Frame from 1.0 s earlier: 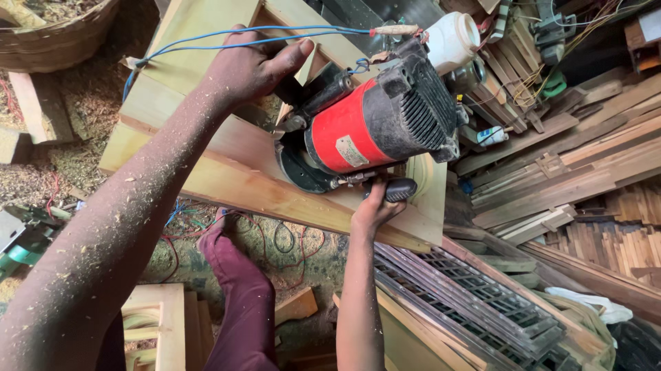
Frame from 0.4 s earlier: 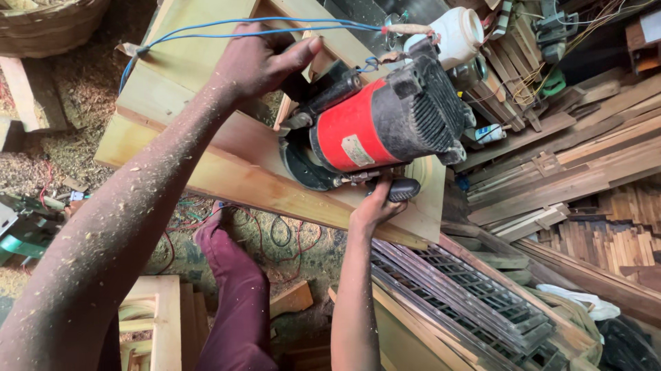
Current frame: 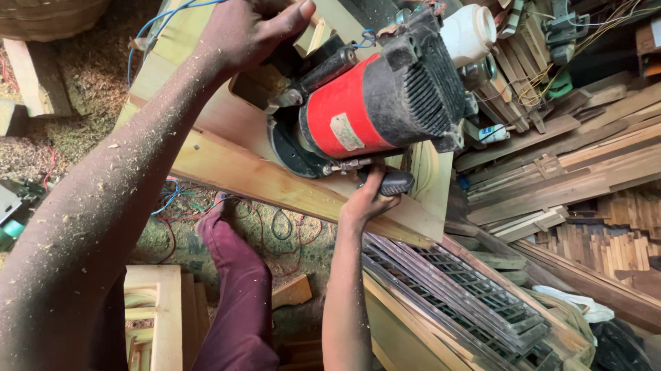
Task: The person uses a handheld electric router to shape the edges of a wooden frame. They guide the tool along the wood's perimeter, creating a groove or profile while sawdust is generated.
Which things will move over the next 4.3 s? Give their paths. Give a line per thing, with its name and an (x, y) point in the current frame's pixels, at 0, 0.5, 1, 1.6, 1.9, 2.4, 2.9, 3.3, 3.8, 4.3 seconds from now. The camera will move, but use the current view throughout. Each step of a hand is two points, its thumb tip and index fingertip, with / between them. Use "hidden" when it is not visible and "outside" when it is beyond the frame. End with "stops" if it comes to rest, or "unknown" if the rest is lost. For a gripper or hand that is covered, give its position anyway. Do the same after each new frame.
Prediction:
red and black electric router: (364, 105) (354, 108) (360, 106) (368, 115) (382, 119) (411, 136) (416, 135) (422, 136) (442, 147) (461, 152)
right hand: (381, 165)/(386, 168) (364, 177)/(364, 180) (379, 167)/(386, 170) (387, 167)/(395, 164) (396, 172)/(402, 171) (422, 182)/(432, 185) (429, 182)/(439, 185) (435, 181)/(444, 182) (446, 191)/(461, 189) (459, 199)/(472, 195)

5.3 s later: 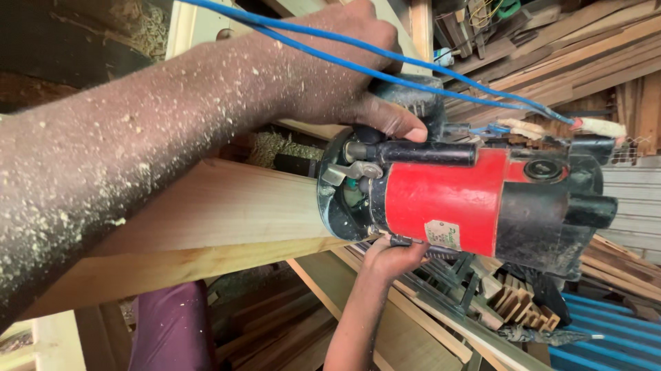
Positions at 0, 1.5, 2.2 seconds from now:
red and black electric router: (463, 201) (447, 191) (419, 177)
left hand: (385, 159)/(365, 121) (362, 142)/(382, 99) (374, 108)/(376, 64)
right hand: (423, 226)/(427, 215) (427, 221)/(435, 209) (411, 209)/(421, 201)

